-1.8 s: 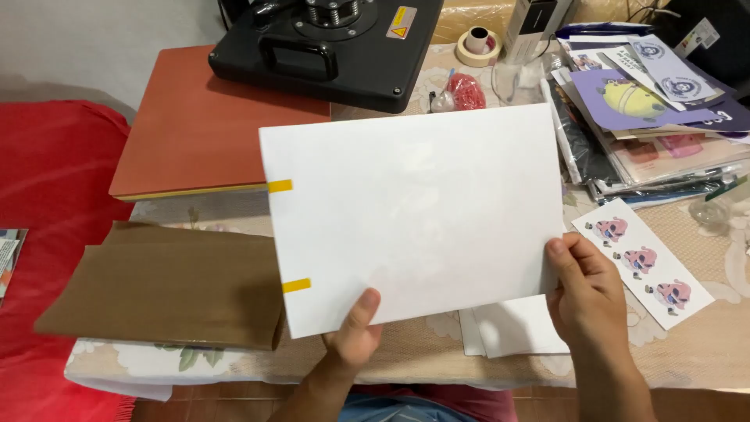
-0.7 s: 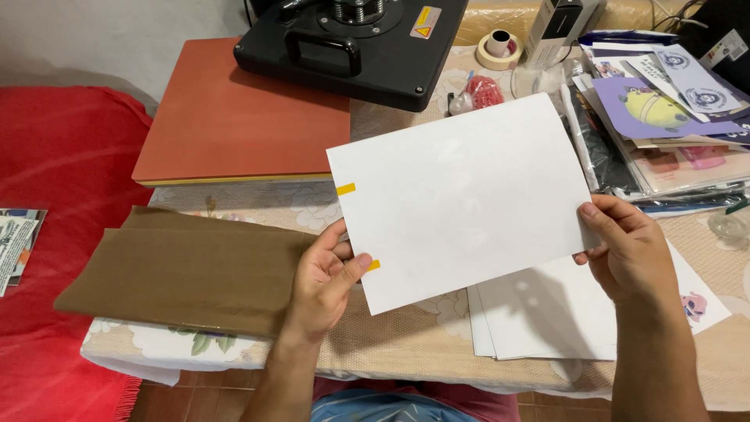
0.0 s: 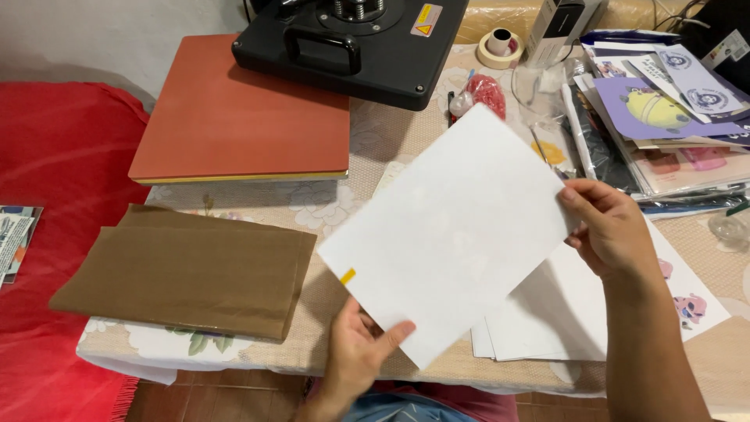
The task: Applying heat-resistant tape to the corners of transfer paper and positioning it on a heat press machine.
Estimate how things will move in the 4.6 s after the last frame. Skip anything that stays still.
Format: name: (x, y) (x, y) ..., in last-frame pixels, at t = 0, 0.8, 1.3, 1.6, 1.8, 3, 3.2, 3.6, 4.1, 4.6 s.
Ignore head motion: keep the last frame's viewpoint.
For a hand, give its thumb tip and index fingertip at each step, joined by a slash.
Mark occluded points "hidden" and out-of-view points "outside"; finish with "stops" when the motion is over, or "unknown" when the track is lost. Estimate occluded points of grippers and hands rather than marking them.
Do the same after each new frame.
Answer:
white transfer paper with yellow tape tabs: (450, 232) (399, 281) (403, 284) (405, 283) (403, 283) (387, 304) stops
dark amber heat-resistant tape roll: hidden (452, 176) (452, 176) (452, 176) (452, 176) (449, 172) (445, 191) (448, 206) (444, 223) (421, 221)
left hand: (410, 327)/(386, 291) (394, 374)/(391, 362) (369, 219)/(359, 206) (367, 219)/(358, 212) (366, 220)/(357, 211) (427, 221)/(430, 188) (437, 220)/(445, 220) (436, 241)/(450, 234) (442, 258)/(443, 255) (444, 240)/(451, 223)
right hand: (565, 192)/(560, 192) (432, 190)/(429, 197) (446, 208)/(446, 195) (445, 196)/(444, 195) (452, 174)/(448, 185) (468, 193)/(457, 193) (470, 217)/(462, 204) (479, 230)/(489, 208) (493, 231)/(489, 235) (494, 256)/(490, 262)

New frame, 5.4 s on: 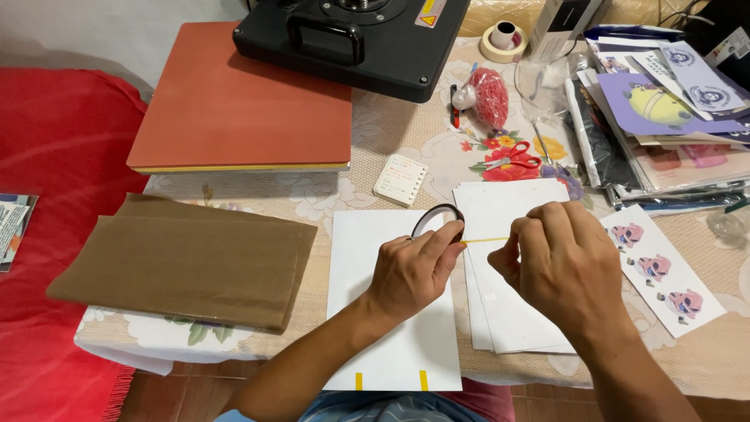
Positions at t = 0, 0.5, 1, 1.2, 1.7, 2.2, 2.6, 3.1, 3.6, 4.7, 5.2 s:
dark amber heat-resistant tape roll: (438, 231) (415, 219) (412, 225) (412, 225) (411, 230) (412, 229) (414, 226) (420, 231) (422, 234) hidden (454, 162)
red-handled scissors: (511, 158) (511, 158) (511, 158) (509, 156) (521, 150) (521, 151) (539, 161) (476, 229) (470, 229) (600, 226) (592, 220)
yellow tape strip: (484, 240) (458, 258) (406, 222) (404, 222) (406, 224) (406, 222) (405, 218) (425, 218) (427, 216) hidden (512, 206)
left hand: (460, 246)/(460, 225) (434, 233)/(438, 230) (409, 213)/(414, 207) (403, 210)/(416, 206) (408, 212)/(420, 207) (405, 209)/(421, 204) (403, 204)/(421, 199) (418, 213)/(438, 205) (418, 210)/(443, 204) (489, 158)/(505, 130) (508, 200)/(500, 197)
right hand: (515, 225)/(528, 242) (476, 303)/(489, 302) (534, 166)/(531, 148) (545, 169)/(524, 170) (539, 165)/(526, 160) (538, 159)/(541, 155) (529, 179)/(534, 153) (495, 258)/(490, 229) (485, 253)/(484, 227) (563, 244)/(582, 218) (560, 239)/(586, 210)

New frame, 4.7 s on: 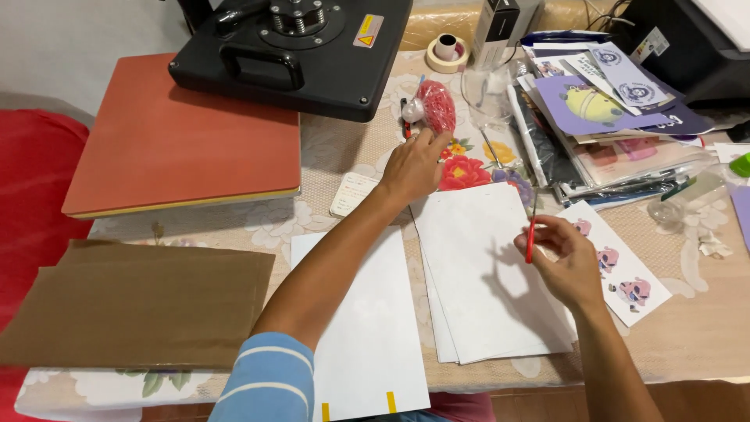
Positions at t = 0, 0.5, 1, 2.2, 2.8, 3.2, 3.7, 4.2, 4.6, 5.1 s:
red-handled scissors: (532, 230) (503, 228) (491, 246) (494, 260) (480, 210) (471, 166) (440, 170) (432, 173) (419, 180) (419, 180)
yellow tape strip: hidden (446, 219) (462, 243) (477, 242) (427, 206) (394, 238) (383, 255) (363, 242) (366, 235) (381, 228)
yellow tape offcut: hidden hidden hidden (515, 238) (460, 185) (454, 153) (421, 161) (414, 164) (402, 171) (402, 171)
left hand: (440, 166)/(451, 138) (441, 214)/(434, 211) (461, 240)/(440, 236) (469, 244)/(444, 234) (417, 234)/(414, 212) (388, 267)/(388, 243) (377, 285)/(378, 264) (361, 275)/(358, 254) (355, 268)/(361, 250) (316, 250)/(309, 226)
right hand: (514, 245)/(530, 217) (505, 243)/(523, 214) (486, 254)/(509, 228) (481, 265)/(500, 256) (487, 223)/(493, 200) (484, 177)/(488, 166) (452, 178)/(450, 174) (450, 174)/(446, 165) (373, 240)/(371, 225) (387, 233)/(388, 227)

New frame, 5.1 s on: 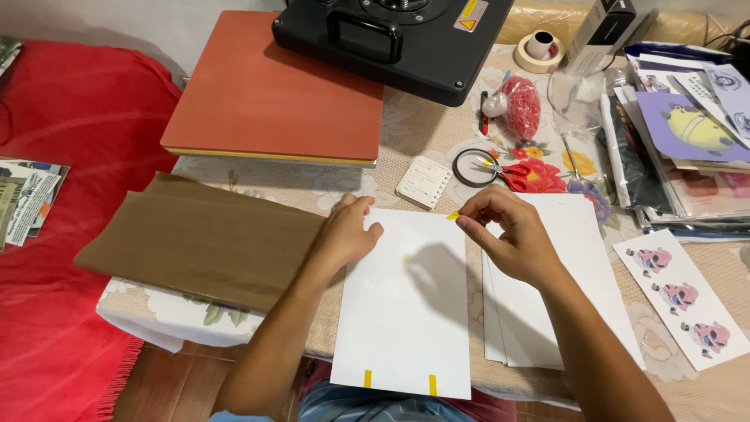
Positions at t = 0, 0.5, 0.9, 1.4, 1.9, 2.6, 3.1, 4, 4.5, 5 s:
white transfer paper with yellow tape tabs: (405, 300) (408, 302) (423, 302) (424, 302) (434, 284) (448, 252) (458, 242) (485, 238) (438, 178) (437, 158)
yellow tape strip: (454, 216) (449, 233) (420, 213) (450, 169) (566, 148) (626, 156) (662, 162) (742, 217) (720, 155) (631, 141)
left hand: (376, 226)/(371, 202) (381, 244)/(369, 215) (396, 226)/(390, 201) (393, 219)/(393, 196) (391, 202)/(388, 172) (395, 222)/(395, 191) (409, 233)/(431, 220) (509, 380)/(536, 355) (369, 183)/(358, 153) (354, 120)/(348, 106)
right hand: (460, 221)/(462, 216) (454, 246)/(457, 228) (423, 231)/(427, 206) (462, 241)/(474, 169) (546, 234)/(589, 159) (566, 233)/(664, 177) (531, 218)/(697, 190) (627, 214)/outside (551, 217)/(735, 191) (559, 203)/(639, 167)

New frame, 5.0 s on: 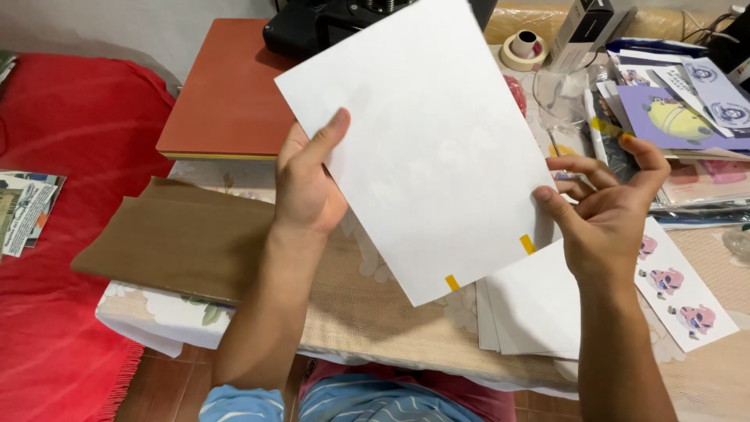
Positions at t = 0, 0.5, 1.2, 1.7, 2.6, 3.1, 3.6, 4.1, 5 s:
white transfer paper with yellow tape tabs: (424, 152) (437, 170) (461, 189) (465, 198) (488, 214) (504, 226) (523, 245) (523, 280) (528, 265)
yellow tape strip: (607, 128) (659, 135) (707, 194) (696, 186) (717, 188) (740, 204) (739, 232) (673, 236) (695, 229)
left hand: (342, 116)/(336, 103) (402, 181)/(416, 152) (410, 190)/(405, 152) (401, 175)/(378, 175) (397, 195)/(397, 173) (403, 207)/(400, 195) (405, 190)/(354, 139) (554, 255)/(565, 237) (519, 220)/(508, 202)
right hand: (543, 191)/(616, 152) (566, 183)/(664, 152) (571, 234)/(747, 228) (571, 241)/(738, 215) (598, 238)/(689, 230) (628, 238)/(681, 253) (621, 262)/outside (572, 291)/(733, 256) (605, 283)/(749, 244)

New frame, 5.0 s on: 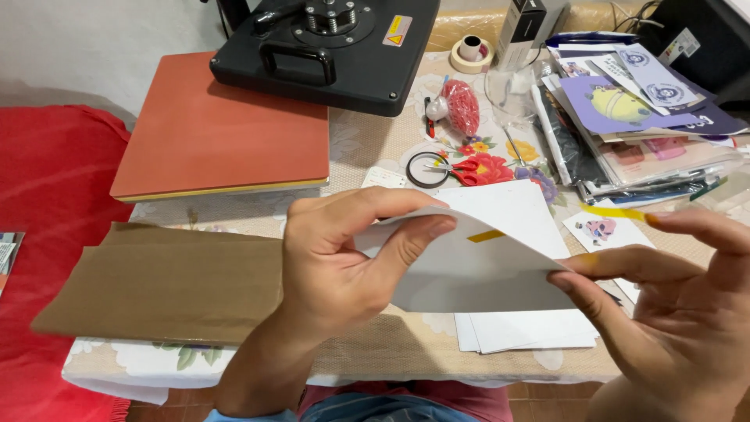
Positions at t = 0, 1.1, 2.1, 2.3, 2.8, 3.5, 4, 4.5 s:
white transfer paper with yellow tape tabs: (469, 267) (477, 266) (470, 266) (467, 244) (456, 217) (416, 177) (464, 177) (443, 170)
yellow tape strip: (616, 212) (692, 242) (715, 254) (722, 250) (385, 368) (627, 174) (700, 115) (684, 127)
left hand: (446, 227)/(435, 210) (383, 214)/(367, 200) (352, 201)/(338, 187) (359, 174)/(334, 172) (286, 269)/(399, 246) (374, 254)/(399, 249) (409, 270)/(410, 245) (405, 262)/(360, 281)
right hand: (548, 273)/(663, 221) (593, 267)/(738, 243) (631, 255)/(744, 249) (618, 246)/outside (400, 376)/(423, 378) (572, 191)/(627, 183) (575, 162)/(703, 140) (571, 183)/(718, 140)

